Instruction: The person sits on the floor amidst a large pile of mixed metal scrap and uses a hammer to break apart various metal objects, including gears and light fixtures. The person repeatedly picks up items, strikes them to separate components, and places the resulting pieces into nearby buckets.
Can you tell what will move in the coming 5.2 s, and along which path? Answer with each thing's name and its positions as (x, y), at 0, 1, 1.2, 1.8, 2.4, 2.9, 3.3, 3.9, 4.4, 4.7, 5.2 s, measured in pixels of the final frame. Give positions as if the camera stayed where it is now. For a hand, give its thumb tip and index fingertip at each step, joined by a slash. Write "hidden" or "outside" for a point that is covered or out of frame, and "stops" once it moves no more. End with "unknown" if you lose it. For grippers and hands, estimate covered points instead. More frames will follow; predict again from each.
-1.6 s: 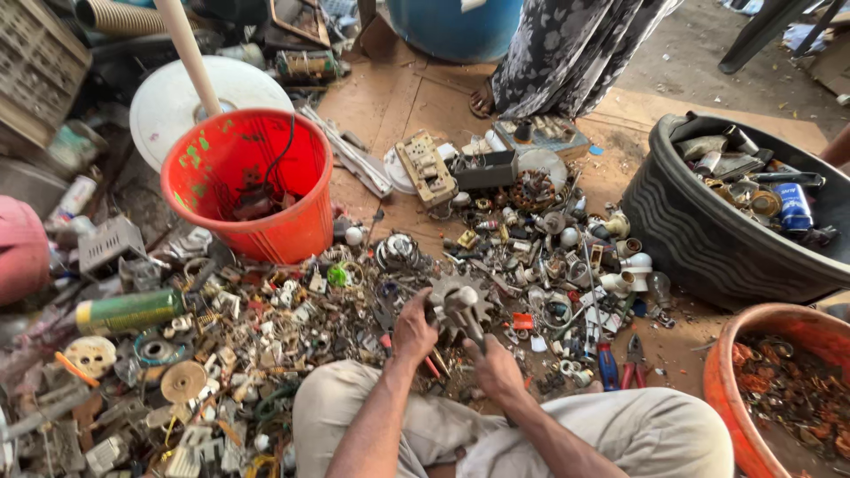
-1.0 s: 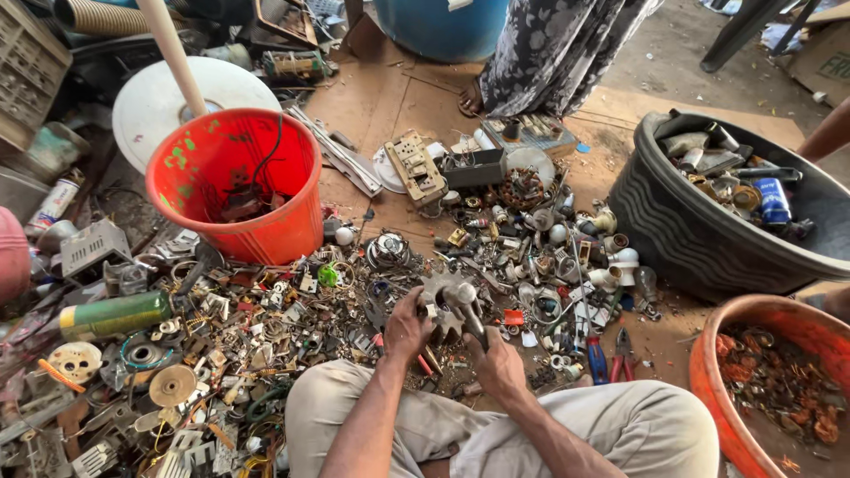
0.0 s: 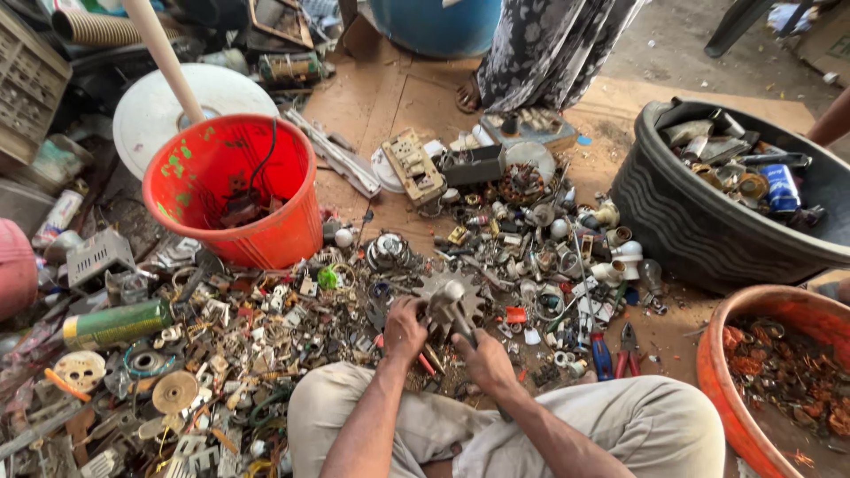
metal hammer with dark handle: (461, 321) (463, 314) (468, 321) (475, 357) stops
small ceramic and metal fitting: (424, 309) (418, 308) (411, 304) (408, 305) (368, 317) (349, 323) (350, 324) (542, 331) hidden hidden hidden
left hand: (430, 317)/(425, 303) (416, 311)/(409, 299) (416, 306)/(410, 293) (416, 312)/(409, 301) (383, 319)/(359, 301) (361, 317)/(349, 310) (356, 318)/(348, 311) (397, 320)/(371, 302) (401, 320)/(379, 305) (411, 314)/(382, 299) (410, 312)/(359, 290)
right hand: (460, 333)/(471, 343) (460, 327)/(474, 335) (462, 328)/(471, 340) (470, 348)/(469, 364) (455, 309)/(453, 304) (425, 295)/(428, 304) (393, 328)/(395, 325) (555, 332)/(544, 324) (691, 264)/(681, 259) (633, 276)/(644, 253) (637, 304)/(705, 281)

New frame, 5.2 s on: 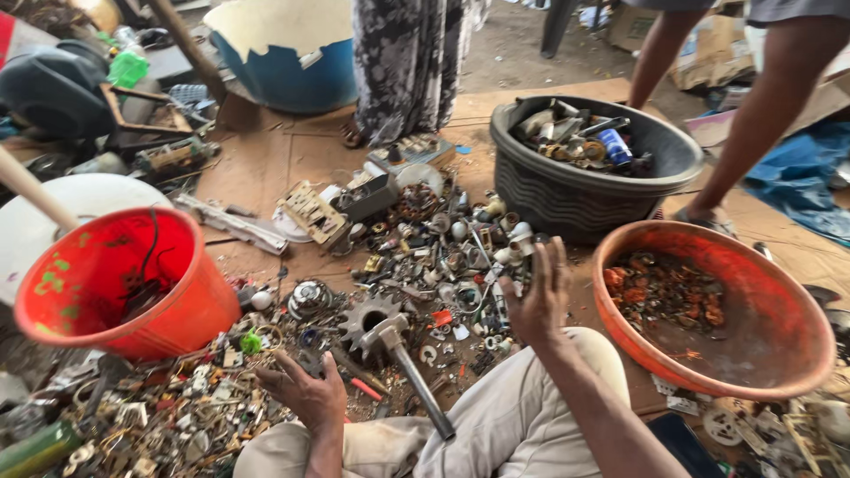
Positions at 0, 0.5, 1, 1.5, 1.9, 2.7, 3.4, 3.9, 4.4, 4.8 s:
metal hammer with dark handle: (409, 369) (409, 369) (409, 369) (409, 369) (409, 369) (383, 340) (382, 344) (394, 344) (409, 387) (409, 387)
cream lamp socket with metal parts: hidden hidden hidden (405, 300) (373, 359) (350, 346) (352, 349) (344, 341) (368, 356) (379, 371)
left hand: (326, 355)/(268, 351) (289, 372)/(249, 360) (293, 363)/(259, 353) (336, 352)/(328, 333) (353, 367)/(359, 361) (339, 354)/(336, 355) (340, 355)/(333, 356) (335, 352)/(333, 350) (360, 373)/(362, 371) (373, 384)/(374, 385)
right hand: (504, 279)/(541, 244) (463, 266)/(465, 245) (450, 259)/(449, 248) (426, 295)/(403, 287) (388, 355)/(372, 343) (384, 357)/(389, 346) (380, 351)/(390, 340) (387, 347)/(391, 355) (390, 362)/(393, 348) (392, 371)/(396, 361)

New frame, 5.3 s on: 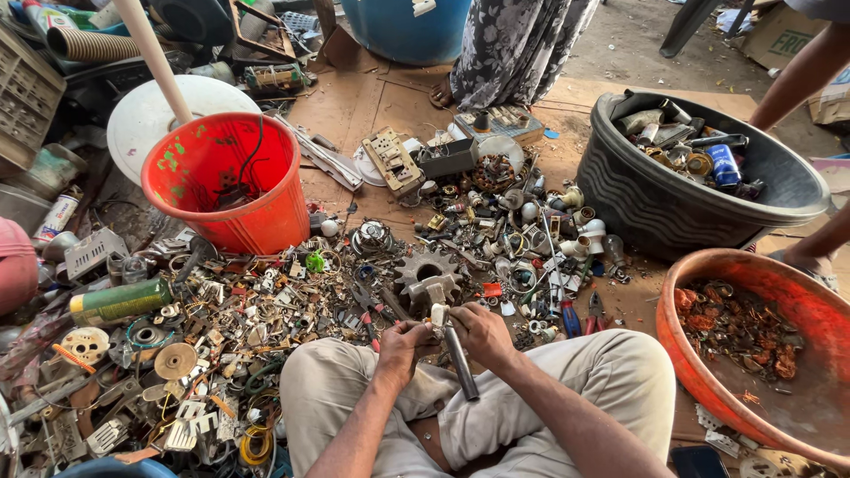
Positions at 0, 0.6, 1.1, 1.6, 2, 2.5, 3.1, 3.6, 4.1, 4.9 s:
cream lamp socket with metal parts: (438, 316) (441, 316) (430, 308) (427, 307) (421, 303) (423, 307) (474, 361) (507, 348) hidden hidden
left hand: (426, 324)/(427, 326) (431, 327)/(432, 327) (418, 318)/(421, 317) (408, 310)/(415, 311) (409, 309)/(408, 311) (401, 299)/(406, 309) (440, 344)/(457, 362) (461, 340)/(455, 363) (477, 354)/(461, 349) (355, 291)/(344, 278)
right hand: (451, 319)/(452, 312) (451, 323)/(451, 332) (462, 320)/(458, 314) (628, 280)/(622, 278) (704, 310)/(703, 302) (783, 321)/(783, 311) (488, 356)/(476, 350) (548, 348)/(538, 340) outside (605, 234)/(613, 222)

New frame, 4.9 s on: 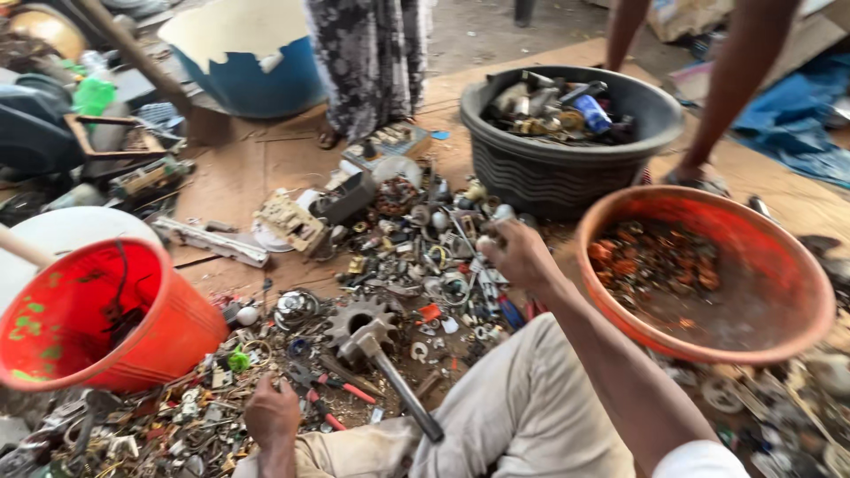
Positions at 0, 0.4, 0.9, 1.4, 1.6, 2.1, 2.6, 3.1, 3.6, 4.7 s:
round silver bulb housing: hidden hidden hidden (366, 358) (371, 376) (384, 403) (386, 400) (369, 389) (346, 391) (398, 373)
left hand: (285, 380)/(269, 371) (285, 370)/(269, 363) (286, 368)/(276, 362) (339, 353)/(361, 343) (348, 363)/(373, 365) (368, 373)/(384, 380) (368, 373)/(383, 374) (343, 377)/(362, 369) (331, 381)/(336, 374) (382, 387)/(392, 371)
right hand: (483, 245)/(489, 229) (466, 262)/(471, 255) (456, 238)/(451, 233) (383, 379)/(376, 368) (398, 381)/(387, 364) (415, 344)/(410, 348) (413, 339)/(413, 339) (425, 329)/(421, 332) (424, 329)/(420, 331) (396, 388)/(390, 359)

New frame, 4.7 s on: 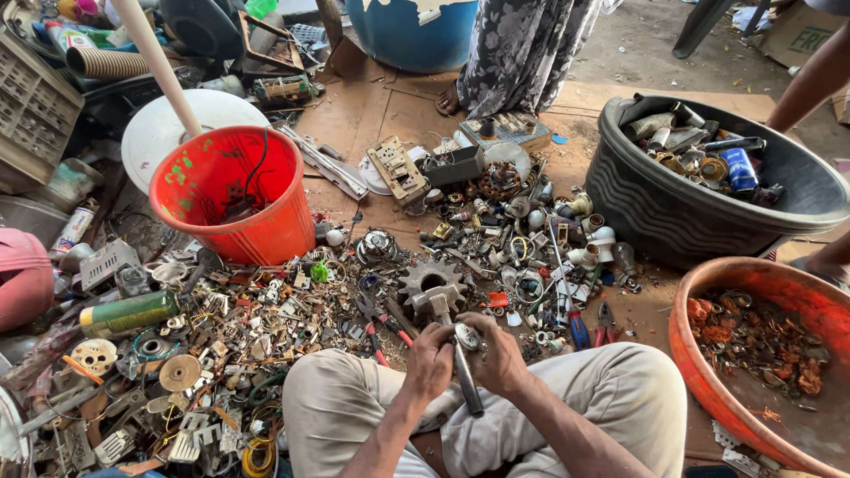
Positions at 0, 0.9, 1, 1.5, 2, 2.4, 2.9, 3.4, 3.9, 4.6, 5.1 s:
round silver bulb housing: (467, 336) (474, 430) (478, 412) (495, 338) (474, 330) (466, 332) (468, 328) (466, 329) (467, 338) stops
left hand: (448, 342)/(460, 333) (432, 416)/(436, 420) (396, 406)/(398, 414) (476, 348)/(477, 346) (466, 340)/(468, 344) (455, 335)/(460, 343) (460, 334)/(456, 343) (456, 332)/(466, 338) (460, 341)/(464, 354) (453, 336)/(457, 348) (451, 333)/(457, 341)
right hand: (462, 348)/(467, 320) (498, 453)/(495, 437) (541, 442)/(533, 429) (523, 309)/(487, 310) (480, 344)/(481, 331) (481, 344)/(477, 347) (485, 339)/(484, 337) (488, 340)/(487, 330) (477, 353)/(479, 344) (485, 339)/(476, 327) (477, 354)/(466, 355)

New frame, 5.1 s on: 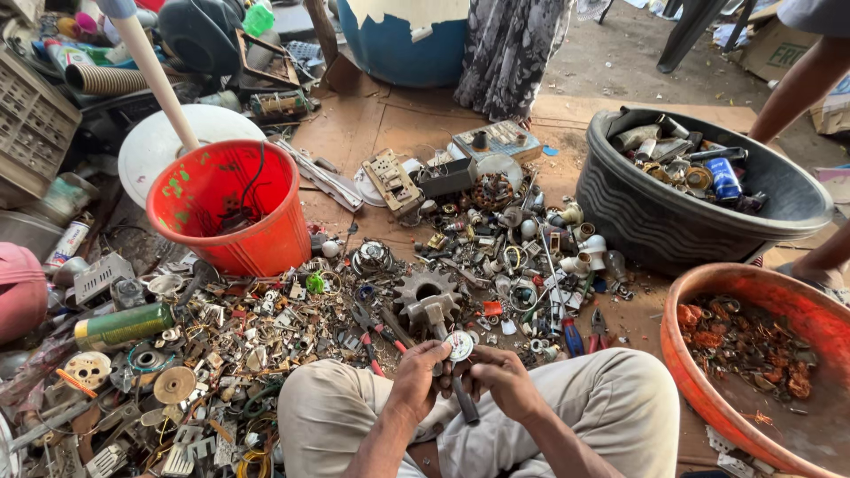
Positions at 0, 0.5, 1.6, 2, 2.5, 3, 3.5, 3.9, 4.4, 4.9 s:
metal hammer with dark handle: (442, 337) (442, 337) (442, 337) (442, 337) (442, 347) (445, 345) (447, 345) (447, 345) (449, 344) (434, 307)
round silver bulb housing: (458, 345) (461, 348) (456, 334) (594, 244) hidden hidden hidden hidden hidden hidden
small white bulb base: hidden hidden hidden (418, 354) (418, 324) (404, 310) (440, 336) (436, 341) (398, 310) (407, 310)
left hand: (447, 343)/(452, 351) (447, 344)/(452, 353) (436, 342)/(444, 343) (423, 360)/(423, 340) (420, 333)/(416, 315) (396, 310)/(403, 297) (442, 338)/(443, 324) (431, 347)/(429, 330) (403, 311)/(394, 303) (409, 314)/(403, 304)
right hand: (472, 363)/(461, 364) (471, 351)/(468, 354) (457, 325)/(456, 319) (602, 233)/(595, 234) (448, 359)/(455, 340) (439, 363)/(445, 354) (443, 348)/(444, 322) (439, 348)/(439, 328) (445, 329)/(441, 348) (436, 320)/(447, 325)

